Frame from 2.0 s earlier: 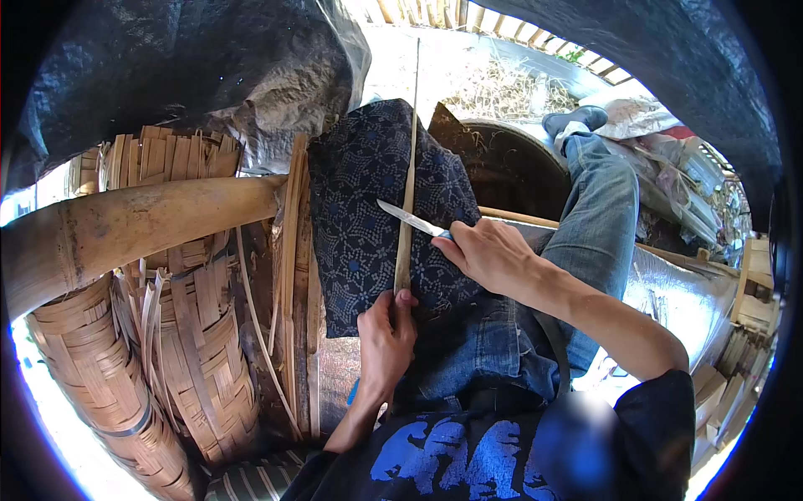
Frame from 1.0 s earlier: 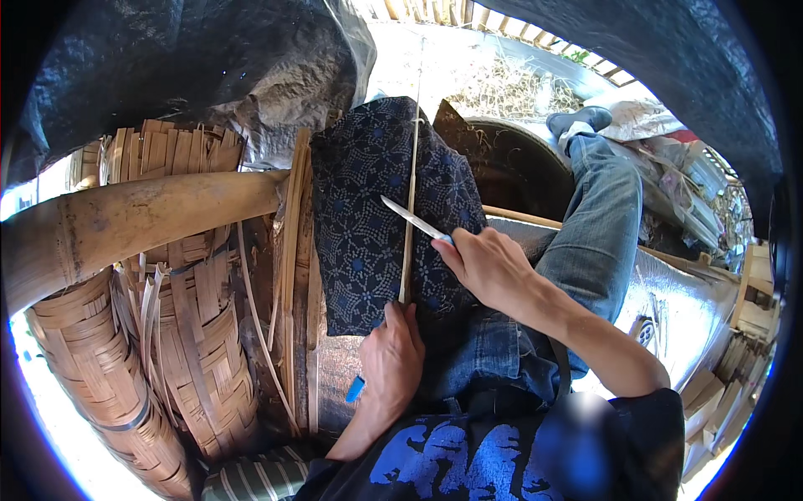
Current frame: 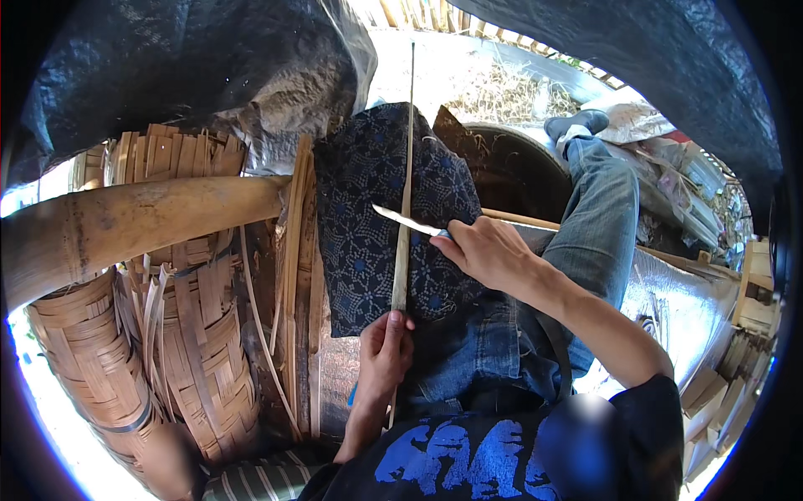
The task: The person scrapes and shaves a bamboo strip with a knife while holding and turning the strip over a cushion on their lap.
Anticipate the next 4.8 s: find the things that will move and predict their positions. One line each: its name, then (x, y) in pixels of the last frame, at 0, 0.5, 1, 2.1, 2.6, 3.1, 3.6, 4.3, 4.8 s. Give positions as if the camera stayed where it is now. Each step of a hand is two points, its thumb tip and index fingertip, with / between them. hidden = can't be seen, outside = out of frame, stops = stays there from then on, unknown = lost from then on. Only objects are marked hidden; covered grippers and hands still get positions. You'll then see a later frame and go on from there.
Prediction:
blue-handled knife: (420, 227) (417, 171) (418, 187) (421, 181) (432, 233) (409, 205) (421, 213) (409, 184) (428, 227)
tapered bamboo strip: (404, 232) (406, 230) (404, 232) (405, 226) (407, 218) (415, 223) stops
left hand: (396, 310)/(412, 328) (385, 311)/(406, 331) (387, 317)/(401, 334) (393, 309)/(413, 334) (398, 302)/(416, 330) (407, 315)/(418, 343) (408, 301)/(421, 328) (417, 309)/(414, 329) (408, 304)/(418, 328)
right hand: (435, 238)/(466, 245) (441, 188)/(462, 208) (433, 199)/(460, 213) (436, 196)/(457, 205) (450, 246)/(479, 253) (421, 222)/(452, 236) (443, 226)/(466, 236) (416, 194)/(444, 211) (445, 234)/(470, 245)

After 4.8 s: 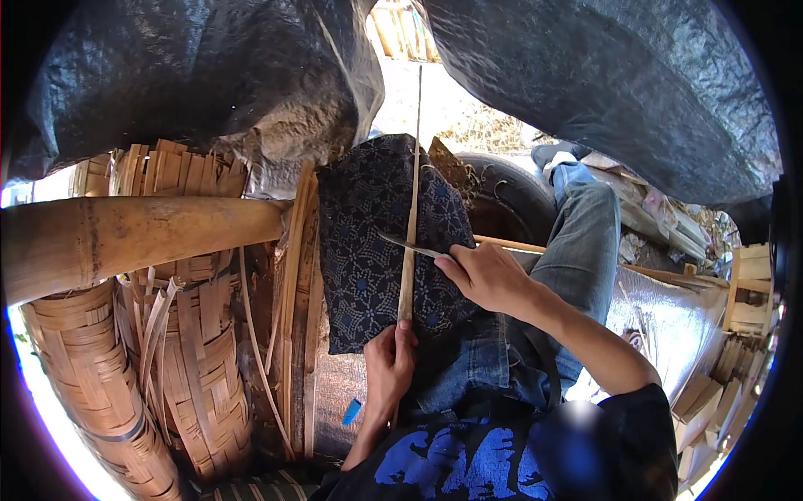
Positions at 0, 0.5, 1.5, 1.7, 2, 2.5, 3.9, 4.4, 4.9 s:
blue-handled knife: (423, 250) (425, 195) (413, 189) (420, 237) (432, 205) (430, 200) (438, 205) (446, 207) (450, 209)
left hand: (404, 323)/(413, 346) (410, 339)/(413, 358) (392, 327)/(406, 352) (397, 325)/(399, 345) (403, 325)/(397, 346) (403, 326)/(398, 347) (412, 326)/(403, 342) (417, 324)/(407, 339) (419, 321)/(406, 336)
right hand: (439, 257)/(461, 267) (428, 213)/(450, 229) (430, 204)/(450, 225) (442, 240)/(458, 253) (451, 201)/(463, 214) (449, 197)/(462, 204) (452, 199)/(482, 223) (461, 203)/(490, 225) (463, 205)/(486, 228)

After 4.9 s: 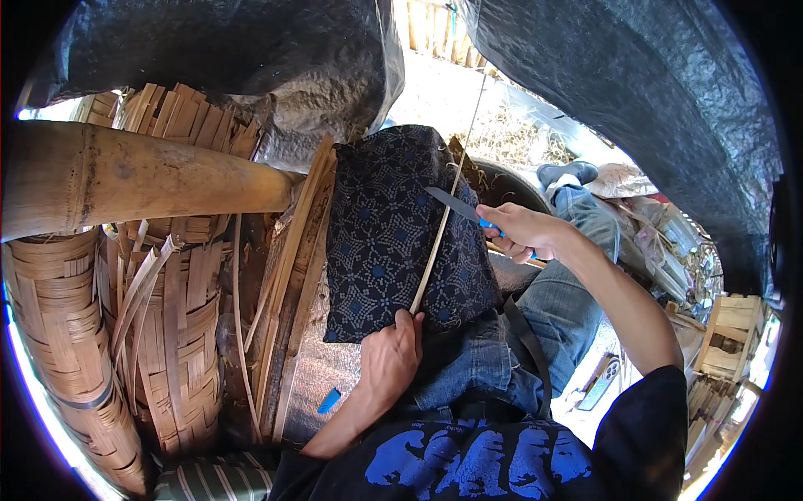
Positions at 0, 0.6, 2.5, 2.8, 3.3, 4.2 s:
blue-handled knife: (467, 210) (461, 199) (429, 255) (433, 219) (438, 242) (427, 230)
tapered bamboo strip: (439, 235) (437, 222) (416, 252) stops
left hand: (420, 317)/(405, 331) (413, 313)/(401, 331) (399, 314)/(407, 339) (401, 322)/(409, 349) (401, 314)/(418, 343) (397, 315)/(409, 343)
right hand: (479, 208)/(499, 234) (482, 200)/(491, 225) (447, 272)/(468, 283) (445, 237)/(467, 256) (459, 254)/(476, 271) (449, 243)/(461, 263)

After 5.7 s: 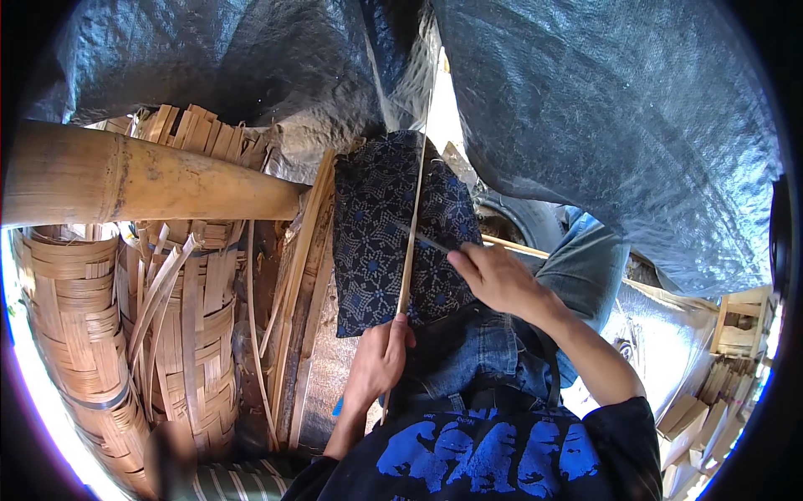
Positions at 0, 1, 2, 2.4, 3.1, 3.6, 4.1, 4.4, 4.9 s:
blue-handled knife: (430, 242) (420, 246) (428, 260) (427, 262) (561, 62) (568, 97) (582, 81) (579, 77) (570, 75)
tapered bamboo strip: (410, 250) (416, 243) (424, 244) (422, 254) (434, 240) (429, 244) (393, 225) (382, 212) (416, 204)
dark gray tarp sheet: (615, 132) (615, 132) (615, 132) (615, 132) (611, 88) (608, 95) (625, 101) (626, 102) (624, 92)
left hand: (401, 315)/(403, 346) (414, 323)/(407, 349) (403, 322)/(405, 364) (404, 324)/(406, 367) (411, 326)/(414, 365) (404, 323)/(407, 364) (370, 338)/(381, 384) (363, 337)/(376, 388) (383, 349)/(400, 402)
right hand: (453, 256)/(468, 263) (430, 258)/(456, 272) (440, 273)/(464, 282) (449, 275)/(474, 273) (561, 71)/(572, 79) (579, 108)/(587, 103) (590, 92)/(597, 93) (590, 90)/(596, 93) (579, 85)/(589, 91)

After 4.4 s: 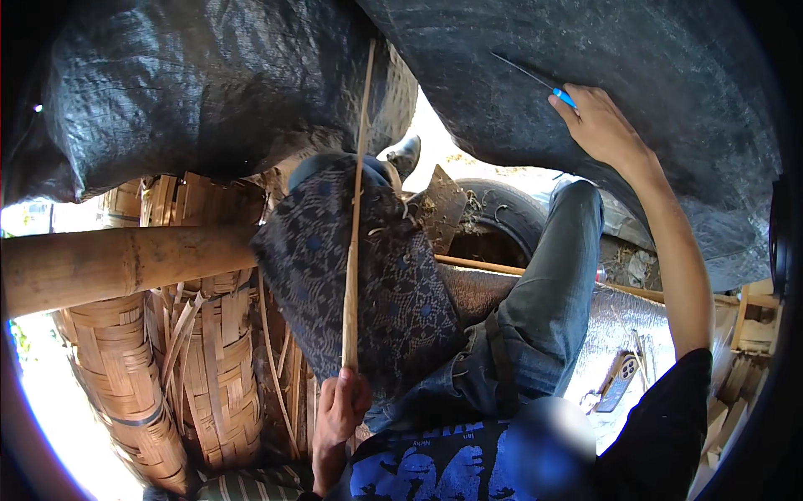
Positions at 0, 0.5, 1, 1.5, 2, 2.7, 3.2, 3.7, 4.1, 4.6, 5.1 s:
blue-handled knife: (545, 84) (534, 84) (510, 96) (591, 60) (569, 49) (505, 0) (361, 201) (343, 188) (319, 59) (353, 106) (358, 99)
tapered bamboo strip: (353, 257) (375, 251) (336, 210) (317, 203) (315, 185) (324, 182) (332, 178) (341, 172) (325, 162) (279, 167) (233, 170)
dark gray tarp sheet: (596, 106) (592, 96) (594, 73) (613, 48) (575, 46) (580, 37) (588, 20) stops
left hand: (340, 366)/(356, 408) (347, 379)/(370, 421) (324, 350)/(355, 398) (308, 301)/(322, 354) (307, 269)/(337, 305) (304, 274)/(334, 331) (328, 265)/(351, 303) (339, 262)/(354, 299) (316, 254)/(343, 295) (269, 244)/(309, 279) (229, 258)/(272, 284)
right hand: (555, 98)/(567, 98) (543, 95)/(559, 97) (530, 109)/(542, 99) (596, 76)/(608, 91) (579, 62)/(592, 70) (511, 16)/(539, 24) (380, 226)/(423, 212) (359, 206)/(414, 207) (333, 75)/(380, 88) (341, 180)/(370, 153) (329, 140)/(354, 132)

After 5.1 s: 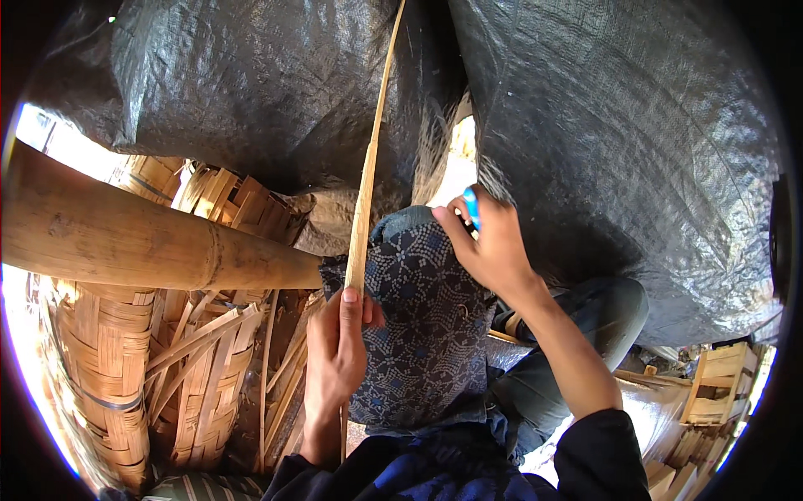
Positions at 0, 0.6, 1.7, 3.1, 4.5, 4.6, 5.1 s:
blue-handled knife: (472, 194) (504, 263) (460, 256) (462, 225) (452, 163) (456, 158) (436, 268)
tapered bamboo strip: (363, 213) (376, 238) (432, 230) (422, 233) (421, 239) (426, 238) (425, 227)
dark patterned cloth pad: (417, 319) (421, 322) (390, 287) stops
left hand: (347, 288)/(369, 316) (363, 300)/(370, 321) (424, 294)/(415, 323) (406, 306)/(404, 344) (403, 318)/(409, 342) (408, 306)/(418, 323) (411, 286)/(424, 310)
right hand: (442, 217)/(459, 216) (468, 291)/(489, 296) (478, 275)/(505, 278) (483, 255)/(501, 264) (436, 195)/(435, 218) (438, 192)/(436, 212) (460, 281)/(469, 283)

